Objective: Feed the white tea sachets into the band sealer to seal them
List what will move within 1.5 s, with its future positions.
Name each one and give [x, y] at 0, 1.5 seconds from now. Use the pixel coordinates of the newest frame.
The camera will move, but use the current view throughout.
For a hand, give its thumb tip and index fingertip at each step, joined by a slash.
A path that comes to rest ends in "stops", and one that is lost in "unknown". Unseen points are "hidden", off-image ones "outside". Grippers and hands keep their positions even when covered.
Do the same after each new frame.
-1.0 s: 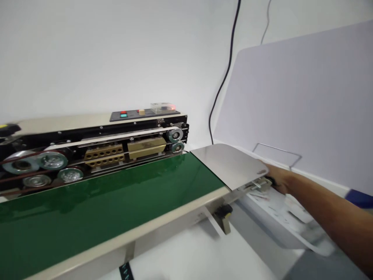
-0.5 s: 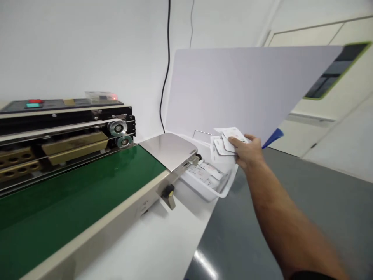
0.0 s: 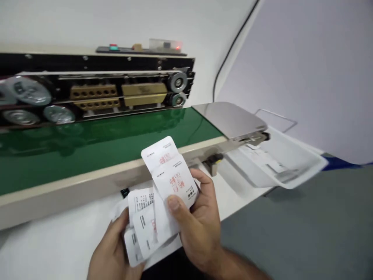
bunch of white tea sachets: [159, 201] [115, 249]
left hand: [128, 214]/[133, 205] [112, 234]/[99, 220]
right hand: [172, 198]/[188, 178] [187, 197]/[195, 186]

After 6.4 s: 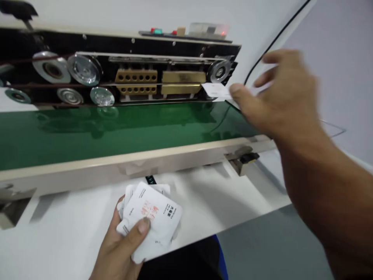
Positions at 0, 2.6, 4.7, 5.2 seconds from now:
bunch of white tea sachets: [149, 219] [145, 213] hidden hidden
white tea sachet: hidden hidden [257, 103] [228, 92]
right hand: [231, 94]/[250, 72] [155, 221]/[163, 181] [260, 97]/[273, 83] [231, 87]/[236, 80]

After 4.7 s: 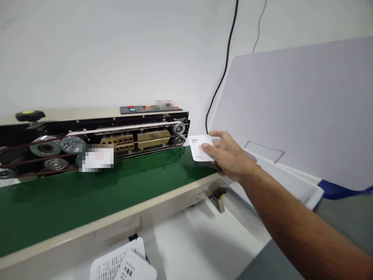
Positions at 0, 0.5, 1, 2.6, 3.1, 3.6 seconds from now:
white tea sachet: [202, 148] [186, 138] [166, 148] stops
white tea sachet: hidden hidden hidden [193, 169] [194, 138] [160, 154]
right hand: [201, 144]/[208, 134] [186, 135]/[189, 130] outside/[141, 238] [195, 162]/[204, 148] [196, 136]/[201, 127] [154, 202]/[156, 187]

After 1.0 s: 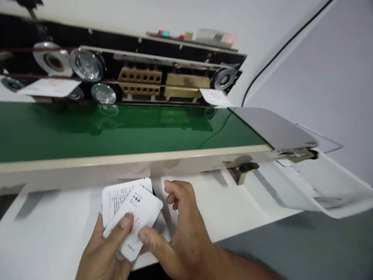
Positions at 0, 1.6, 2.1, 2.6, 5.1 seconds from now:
bunch of white tea sachets: hidden hidden hidden [138, 220] [126, 219]
white tea sachet: hidden [255, 132] [246, 99] [214, 98] [214, 98]
right hand: [145, 235]/[164, 189] [259, 124]/[274, 109] [250, 98]/[261, 86] [187, 159]/[194, 143] [157, 225]/[169, 200]

